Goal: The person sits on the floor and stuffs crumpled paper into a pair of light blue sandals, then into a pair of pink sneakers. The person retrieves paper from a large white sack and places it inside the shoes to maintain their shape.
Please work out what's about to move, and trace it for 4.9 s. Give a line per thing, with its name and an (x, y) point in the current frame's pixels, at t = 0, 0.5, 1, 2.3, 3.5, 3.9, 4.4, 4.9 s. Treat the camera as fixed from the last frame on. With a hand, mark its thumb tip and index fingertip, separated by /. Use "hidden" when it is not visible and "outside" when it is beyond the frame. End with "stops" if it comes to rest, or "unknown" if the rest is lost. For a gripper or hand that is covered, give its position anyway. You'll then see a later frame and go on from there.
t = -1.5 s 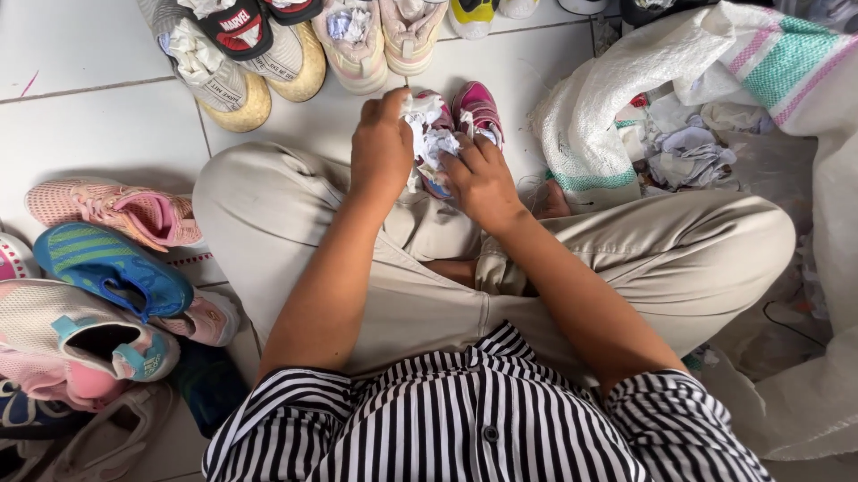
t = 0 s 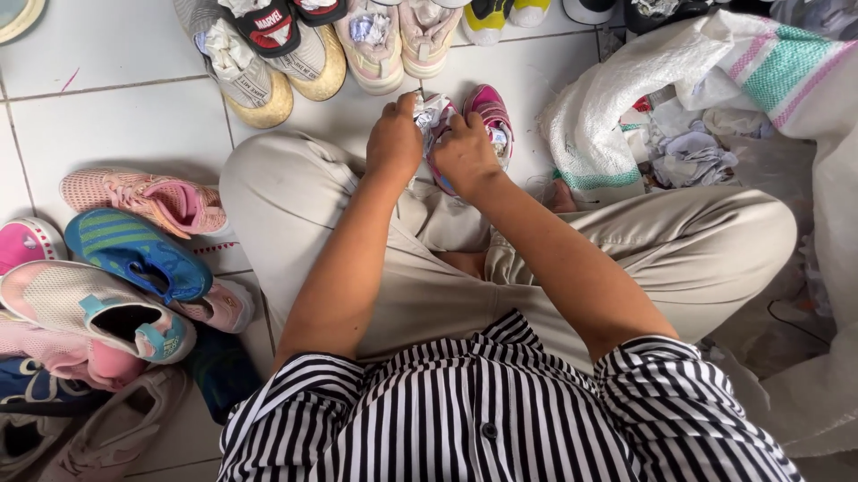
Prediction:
pink child's sneaker: (440, 145) (447, 148) (442, 144) (424, 137) (432, 144) (442, 137) (438, 123) (432, 124)
crumpled white paper wad: (429, 114) (432, 107) (431, 114) (462, 143) (501, 136) (477, 161) (490, 150) (497, 150)
left hand: (407, 122)/(410, 99) (409, 118)/(412, 95) (407, 126)/(413, 102) (455, 171)/(450, 115) (443, 166)/(438, 154) (440, 155)/(425, 116) (465, 160)/(467, 123) (485, 146)/(476, 148)
right hand: (453, 157)/(447, 157) (471, 162)/(460, 129) (470, 153)/(457, 140) (470, 150)/(460, 122) (519, 138)/(524, 118) (493, 147)/(489, 140) (491, 159)/(487, 132) (515, 126)/(519, 110)

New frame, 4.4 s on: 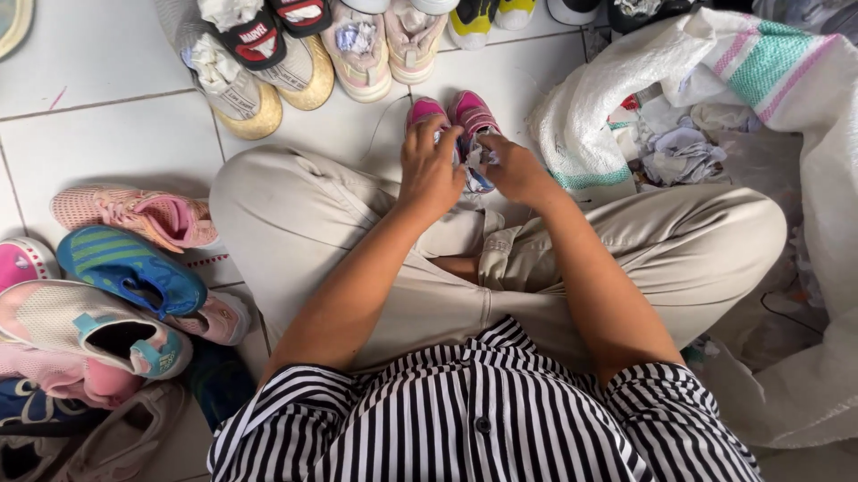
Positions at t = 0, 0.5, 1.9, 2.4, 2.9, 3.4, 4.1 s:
pink child's sneaker: (476, 134) (482, 131) (472, 108) (482, 123) (478, 131) (487, 117) (490, 113)
crumpled white paper wad: (481, 155) (488, 155) hidden hidden (475, 150) (483, 137) (476, 126)
crumpled bluish-white paper wad: hidden hidden hidden hidden (437, 154) (449, 135) (437, 126)
left hand: (457, 167)/(457, 131) (477, 151)/(468, 154) (473, 129)/(475, 136) (476, 140)/(480, 139) (428, 141)/(406, 102) (436, 126)/(417, 107) (437, 135)/(412, 109)
right hand: (482, 164)/(477, 138) (505, 132)/(509, 115) (490, 143)/(493, 136) (480, 154)/(499, 144) (485, 148)/(497, 141) (494, 138)/(507, 125) (490, 130)/(497, 133)

